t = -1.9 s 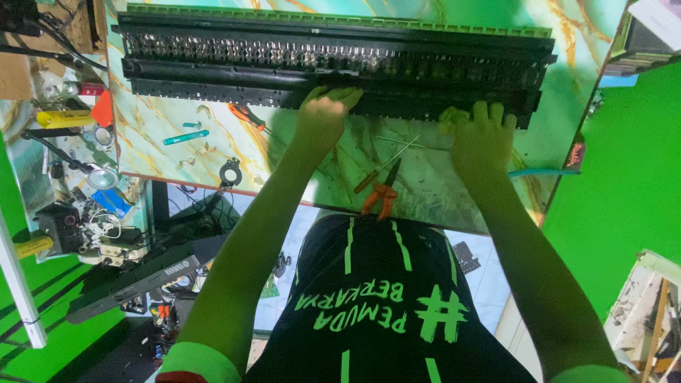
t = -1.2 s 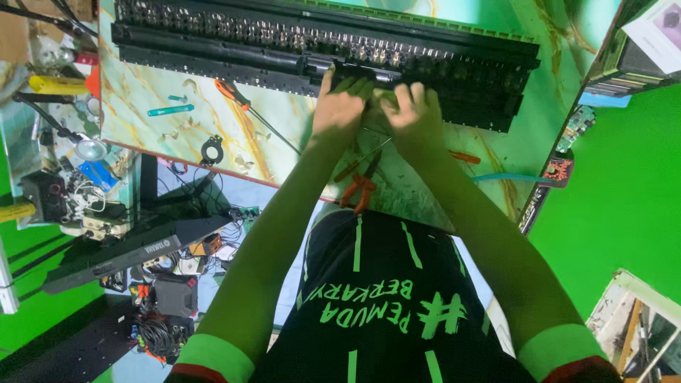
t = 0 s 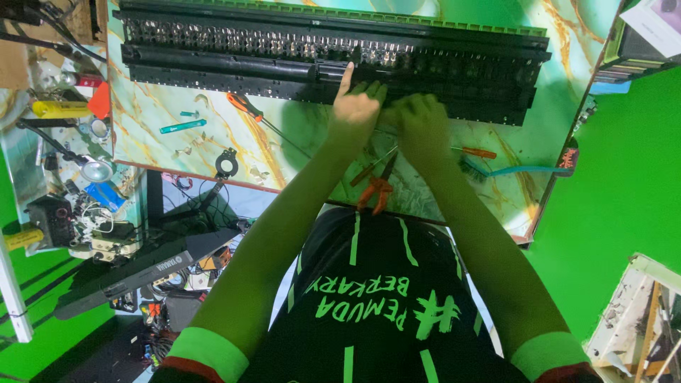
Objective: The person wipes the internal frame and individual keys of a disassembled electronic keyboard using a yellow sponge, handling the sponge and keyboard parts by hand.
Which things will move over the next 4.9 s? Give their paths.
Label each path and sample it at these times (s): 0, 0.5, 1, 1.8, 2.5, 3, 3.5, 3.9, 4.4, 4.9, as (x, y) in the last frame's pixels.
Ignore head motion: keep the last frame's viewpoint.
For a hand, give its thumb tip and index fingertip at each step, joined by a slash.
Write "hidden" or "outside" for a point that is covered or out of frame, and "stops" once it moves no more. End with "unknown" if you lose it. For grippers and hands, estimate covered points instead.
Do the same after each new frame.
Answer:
yellow sponge: (392, 117) (438, 122) (447, 123) (425, 129) (454, 123) (423, 118) (476, 117) (470, 120) (492, 121) (470, 110)
left hand: (374, 101)/(366, 115) (373, 103)/(368, 116) (365, 113)/(369, 78) (366, 107)/(372, 75) (374, 104)/(381, 74) (409, 103)/(426, 83) (411, 113)/(425, 77) (411, 113)/(427, 78) (419, 114)/(432, 77) (451, 111)/(468, 80)
right hand: (403, 128)/(402, 115) (432, 126)/(427, 119) (447, 135)/(444, 126) (443, 117)/(435, 105) (459, 135)/(459, 119) (428, 130)/(427, 115) (463, 132)/(463, 115) (458, 127)/(461, 108) (489, 142)/(492, 125) (483, 121)/(480, 104)

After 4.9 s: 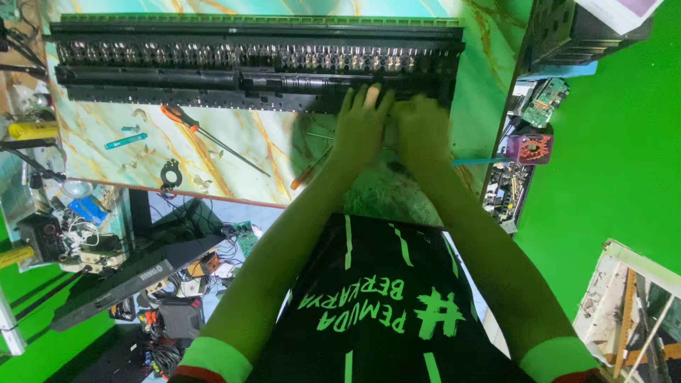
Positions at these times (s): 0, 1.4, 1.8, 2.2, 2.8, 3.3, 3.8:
yellow sponge: (394, 117) (460, 130) (392, 128) (472, 110) (447, 133) (413, 115) (395, 142)
left hand: (377, 118)/(389, 87) (376, 129)/(392, 86) (378, 133)/(394, 86) (373, 132)/(392, 87) (372, 131)/(391, 86) (373, 137)/(392, 87) (370, 129)/(389, 88)
right hand: (407, 127)/(402, 110) (455, 130)/(448, 117) (402, 145)/(396, 129) (457, 128)/(465, 113) (450, 135)/(450, 126) (415, 136)/(417, 117) (403, 155)/(398, 140)

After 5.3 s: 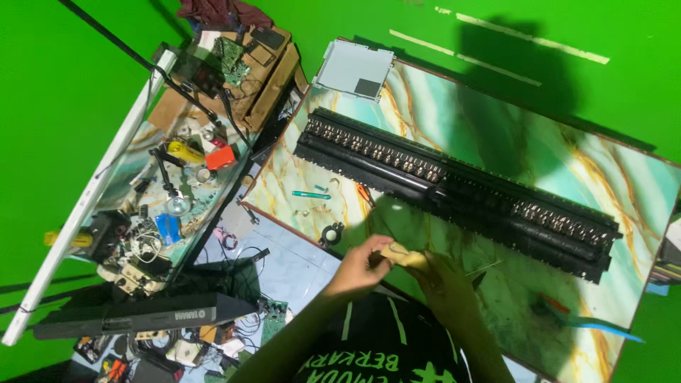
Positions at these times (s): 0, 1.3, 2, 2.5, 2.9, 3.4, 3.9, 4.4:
yellow sponge: (403, 255) (406, 194) (384, 183) (406, 204) (409, 189) (450, 189) (417, 179) (394, 180)
left hand: (391, 261)/(393, 237) (324, 168)/(334, 146) (321, 167)/(332, 149) (321, 167)/(331, 148) (321, 166)/(332, 146) (324, 167)/(335, 147) (322, 165)/(333, 145) (320, 164)/(329, 143)
right hand: (417, 272)/(425, 249) (405, 201)/(404, 204) (376, 189)/(381, 191) (428, 225)/(416, 208) (424, 207)/(426, 182) (451, 199)/(452, 183) (425, 189)/(425, 175) (391, 187)/(392, 186)

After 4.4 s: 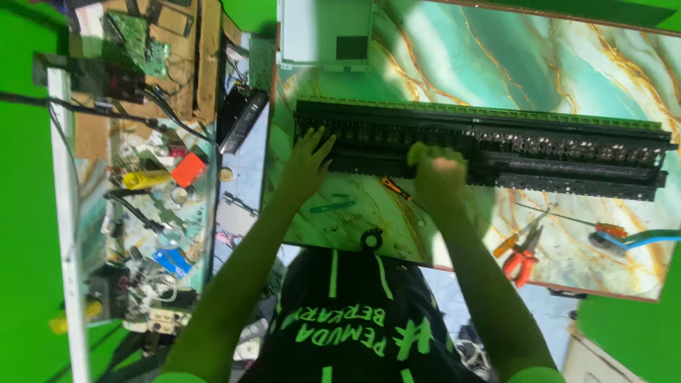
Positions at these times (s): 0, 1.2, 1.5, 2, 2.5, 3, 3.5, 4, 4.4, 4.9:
yellow sponge: (422, 155) (323, 140) (332, 154) (331, 132) (316, 131) (311, 133) (350, 161) (418, 166) (485, 169) (461, 186)
left hand: (331, 162)/(335, 135) (312, 167)/(314, 138) (313, 166)/(315, 131) (315, 168)/(312, 131) (306, 153)/(302, 135) (304, 165)/(303, 135) (323, 158)/(318, 133) (332, 163)/(325, 136) (340, 168)/(339, 142) (338, 163)/(331, 138)
right hand: (422, 166)/(422, 163) (336, 155)/(334, 144) (328, 165)/(327, 150) (340, 140)/(343, 136) (317, 146)/(328, 137) (319, 154)/(316, 146) (372, 172)/(367, 156) (439, 183)/(440, 161) (486, 181)/(491, 169) (459, 196)/(459, 189)

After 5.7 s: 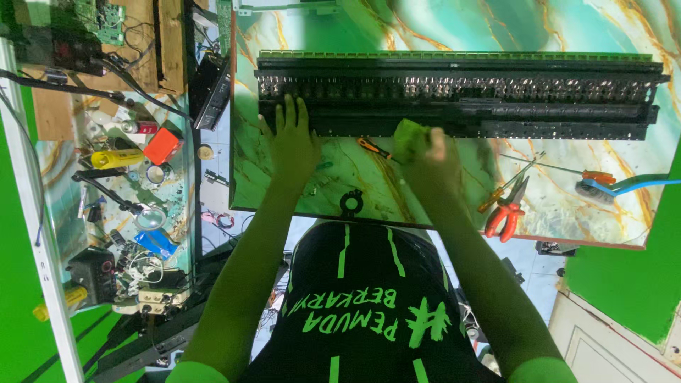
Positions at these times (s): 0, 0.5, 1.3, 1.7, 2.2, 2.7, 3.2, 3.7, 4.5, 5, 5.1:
yellow sponge: (410, 139) (431, 137) (368, 143) (391, 139) (408, 136) (394, 138) (407, 133) (419, 134) (353, 134) (451, 138) (428, 135)
right hand: (408, 153)/(409, 140) (418, 155)/(418, 135) (376, 162)/(368, 149) (387, 145)/(391, 143) (409, 137)/(418, 139) (390, 148)/(398, 137) (396, 148)/(398, 137) (400, 148)/(394, 139) (361, 165)/(355, 151) (433, 159)/(433, 141) (403, 155)/(402, 135)

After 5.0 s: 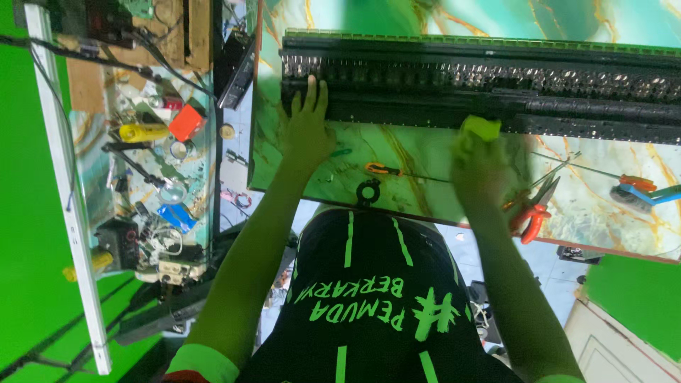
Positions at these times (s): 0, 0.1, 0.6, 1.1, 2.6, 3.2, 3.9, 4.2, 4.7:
yellow sponge: (479, 132) (455, 128) (406, 134) (369, 139) (284, 138) (279, 123) (337, 96) (324, 111) (296, 93)
left hand: (327, 129)/(321, 81) (326, 131)/(321, 83) (314, 128)/(325, 84) (285, 112)/(294, 80) (272, 92)/(283, 82) (266, 83)/(289, 81) (277, 86)/(277, 70) (282, 103)/(284, 83) (281, 103)/(287, 87)
right hand: (457, 154)/(459, 135) (426, 148)/(426, 127) (395, 142)/(399, 124) (351, 161)/(356, 135) (298, 168)/(289, 143) (293, 158)/(276, 132) (352, 110)/(338, 99) (339, 116)/(330, 105) (312, 98)/(308, 87)

